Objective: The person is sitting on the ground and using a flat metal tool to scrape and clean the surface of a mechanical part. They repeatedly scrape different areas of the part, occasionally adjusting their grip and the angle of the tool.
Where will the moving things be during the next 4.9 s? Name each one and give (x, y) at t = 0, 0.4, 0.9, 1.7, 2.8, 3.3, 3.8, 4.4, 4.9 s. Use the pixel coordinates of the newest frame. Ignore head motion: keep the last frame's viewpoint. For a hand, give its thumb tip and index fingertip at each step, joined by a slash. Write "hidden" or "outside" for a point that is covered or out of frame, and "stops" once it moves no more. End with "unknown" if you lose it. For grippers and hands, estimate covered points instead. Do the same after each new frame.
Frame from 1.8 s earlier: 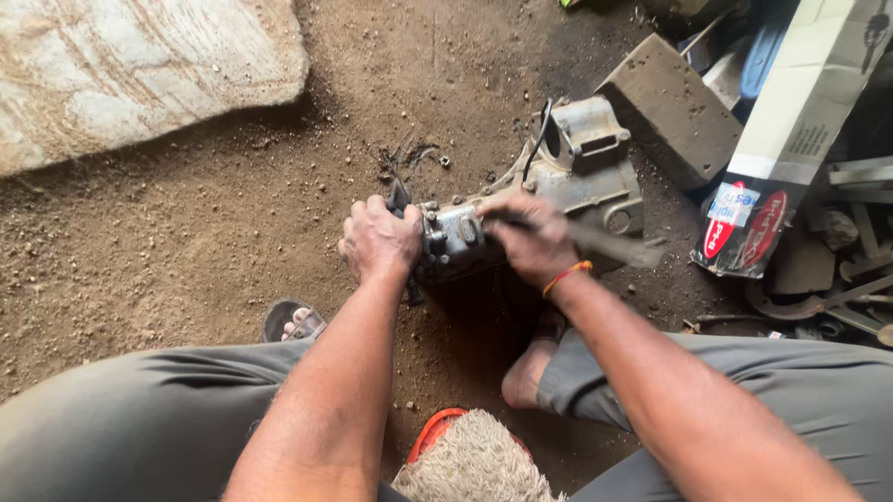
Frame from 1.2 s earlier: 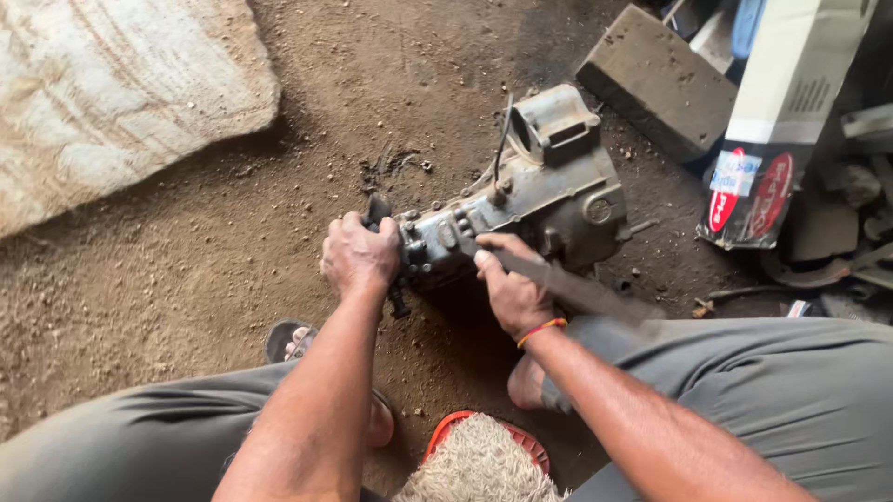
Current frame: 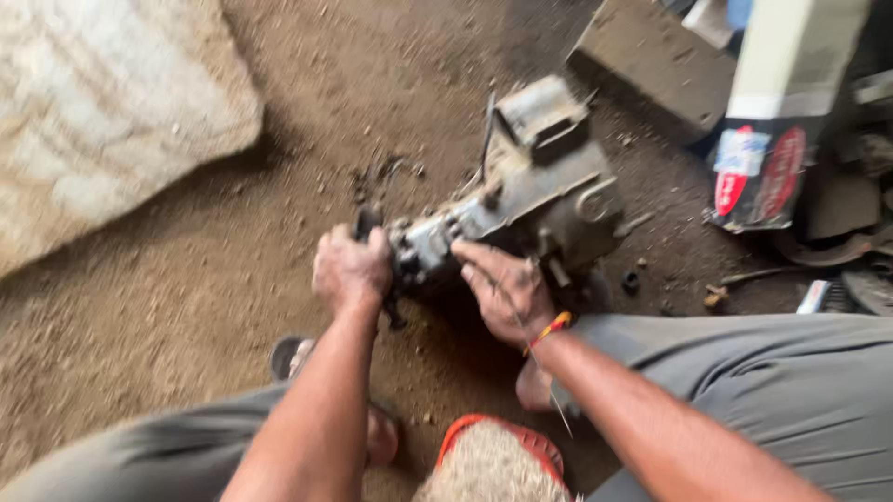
flat metal hacksaw blade: (519, 323) (512, 324) (535, 287) (484, 341) (455, 329) (442, 322) (451, 348) (457, 331) (454, 334)
right hand: (467, 267)/(456, 242) (468, 261)/(456, 239) (479, 245)/(467, 226) (465, 280)/(446, 247) (458, 263)/(436, 230) (450, 257)/(433, 219) (459, 291)/(443, 251) (460, 270)/(435, 239) (455, 269)/(435, 241)

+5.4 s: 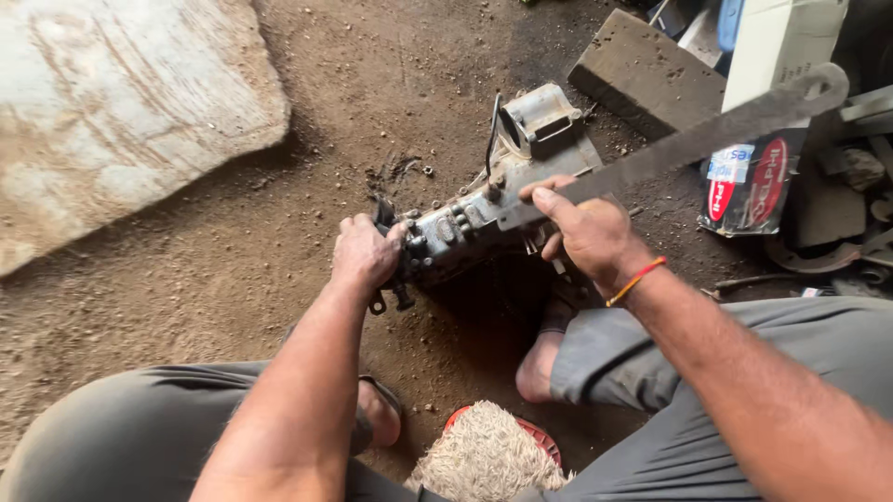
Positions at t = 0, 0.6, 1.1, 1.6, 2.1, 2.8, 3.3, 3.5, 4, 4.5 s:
flat metal hacksaw blade: (663, 153) (596, 169) (538, 189) (508, 282) (485, 278) (486, 301) (491, 310) (485, 287) (487, 296) (481, 283)
dark cloth rag: (382, 218) (346, 148) (374, 137) (384, 160) (388, 175) (399, 174) (396, 186) (400, 180) (404, 191) (413, 197)
left hand: (401, 224)/(364, 228) (327, 139)/(317, 145) (363, 143)/(354, 141) (367, 156)/(353, 168) (368, 157)/(355, 173) (372, 165)/(363, 183) (370, 174)/(363, 189) (373, 188)/(366, 194) (383, 196)/(374, 203) (395, 200)/(382, 207)
right hand: (532, 196)/(517, 201) (510, 209)/(506, 197) (492, 203)/(488, 200) (484, 256)/(493, 269) (479, 281)/(478, 274) (472, 277)/(472, 291) (476, 291)/(474, 301) (472, 275)/(478, 290) (470, 272)/(474, 287) (460, 253)/(468, 272)

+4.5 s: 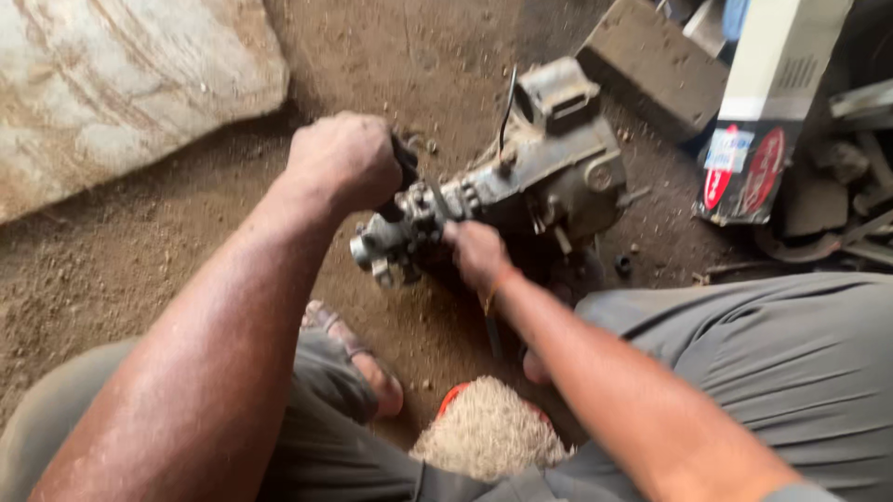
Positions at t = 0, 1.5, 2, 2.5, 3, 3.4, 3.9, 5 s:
flat metal hacksaw blade: (466, 262) (437, 106) (483, 83) (459, 85) (461, 87) (469, 101) (432, 81) (401, 111)
dark cloth rag: (402, 167) (383, 178) (377, 177) (368, 180) stops
metal gearbox housing: (512, 185) (512, 185) (486, 175) (483, 178) (487, 171) (488, 175) (476, 168) (473, 161)
left hand: (384, 170)/(369, 177) (372, 175)/(354, 185) (361, 182)/(351, 177) (385, 193)/(353, 183) stops
right hand: (445, 232)/(453, 250) (425, 117)/(435, 100) (437, 163)/(456, 156) (438, 171)/(438, 162) (441, 167)/(439, 161) (441, 174)/(442, 166) (427, 167)/(418, 157) (408, 171)/(404, 164)

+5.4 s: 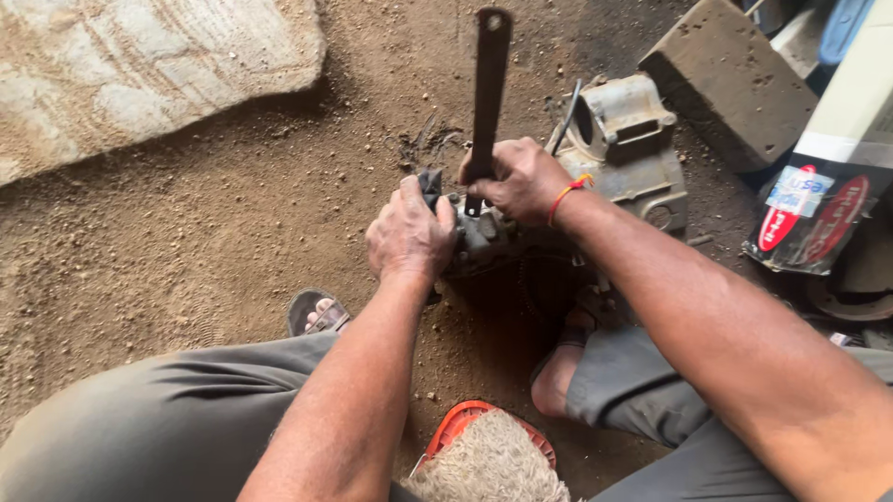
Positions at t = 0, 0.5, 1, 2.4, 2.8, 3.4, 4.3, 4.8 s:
flat metal hacksaw blade: (486, 112) (476, 134) (482, 129) (502, 68) (842, 97) outside outside outside
dark cloth rag: (430, 187) (431, 188) (431, 187) (427, 194) (468, 211) (463, 228) (438, 205) (373, 8)
metal gearbox housing: (555, 201) (558, 202) (554, 205) (553, 210) (580, 215) (540, 217) stops
left hand: (443, 200)/(412, 188) (443, 200)/(412, 190) (444, 200)/(414, 190) (438, 204)/(410, 195) (465, 186)/(449, 199) (471, 226)/(447, 218) (418, 123)/(407, 130) (404, 53)/(410, 94)
right hand: (467, 189)/(461, 177) (470, 187)/(466, 175) (478, 195)/(475, 185) (496, 169)/(491, 156) (728, 167)/(714, 162) (825, 147)/(821, 127) (798, 120)/(808, 103) (850, 109)/(865, 95)

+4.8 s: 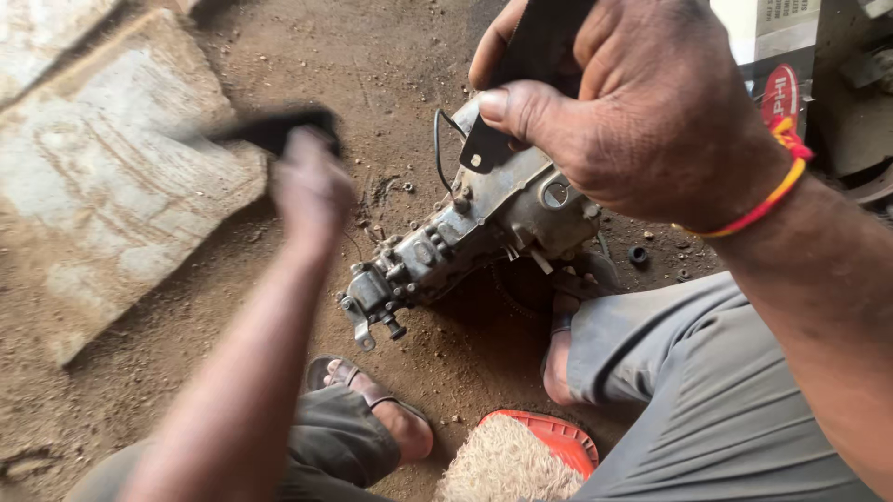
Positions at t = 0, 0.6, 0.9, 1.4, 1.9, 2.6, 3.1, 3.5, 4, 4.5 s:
flat metal hacksaw blade: (541, 39) (567, 34) (560, 42) (562, 60) (509, 73) (482, 74) (532, 125) (556, 232) (559, 209) (544, 157)
dark cloth rag: (279, 131) (410, 233) (413, 233) (409, 256) (463, 230) (385, 276) (370, 279) (394, 265) (413, 266) (415, 267)
metal gearbox housing: (480, 223) (480, 223) (480, 223) (480, 223) (480, 223) (480, 223) (480, 223) (487, 236) (505, 220) (508, 220)
left hand: (317, 150)/(340, 175) (414, 279)/(400, 236) (411, 273)/(413, 241) (476, 238)/(478, 230) (473, 257)/(468, 210) (368, 271)/(380, 269) (351, 282)/(353, 280) (365, 269)/(368, 263) (394, 278)/(387, 270) (400, 275)/(390, 268)
right hand: (485, 103)/(490, 89) (517, 105)/(513, 101) (521, 121)/(522, 109) (518, 135)/(518, 114) (486, 166)/(481, 158) (490, 164)/(480, 160) (488, 199)/(478, 185) (493, 232)/(480, 216) (496, 218)/(487, 205) (482, 211)/(475, 192)

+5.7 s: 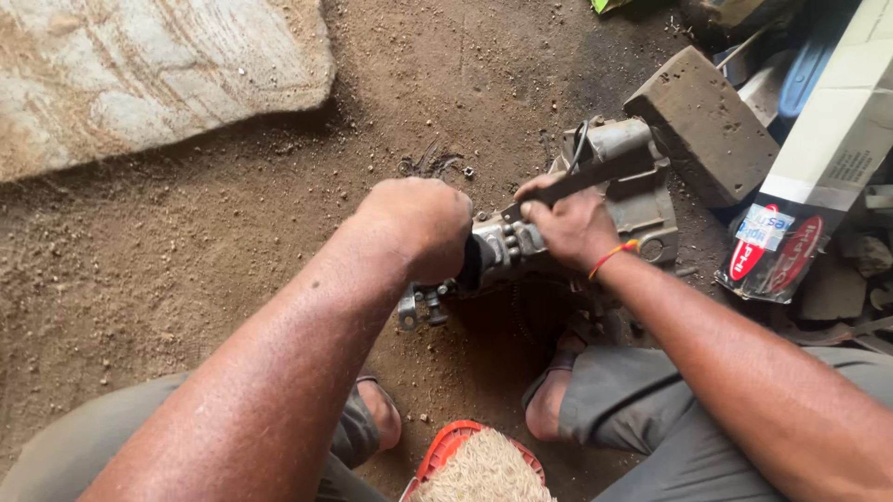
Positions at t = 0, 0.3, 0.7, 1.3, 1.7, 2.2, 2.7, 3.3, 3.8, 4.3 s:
flat metal hacksaw blade: (579, 181) (576, 193) (563, 188) (601, 168) (577, 143) (561, 86) (467, 123) (395, 140) (403, 169) (398, 149)
dark cloth rag: (470, 261) (458, 266) (424, 256) (435, 275) (432, 284) (440, 305) (439, 312) (440, 309) (430, 310) (433, 313)
left hand: (448, 255)/(439, 245) (439, 265)/(429, 256) (414, 262)/(398, 260) (420, 273)/(412, 260) (408, 283)/(401, 265) (423, 278)/(418, 282) (423, 289)/(417, 291) (428, 278)/(426, 279) stops
right hand: (528, 204)/(524, 194) (511, 205)/(507, 194) (523, 203)/(519, 193) (543, 200)/(540, 194) (518, 197)/(513, 192) (533, 165)/(528, 157) (509, 187)/(505, 177) (457, 211)/(463, 183) (461, 217)/(463, 191) (465, 211)/(470, 184)

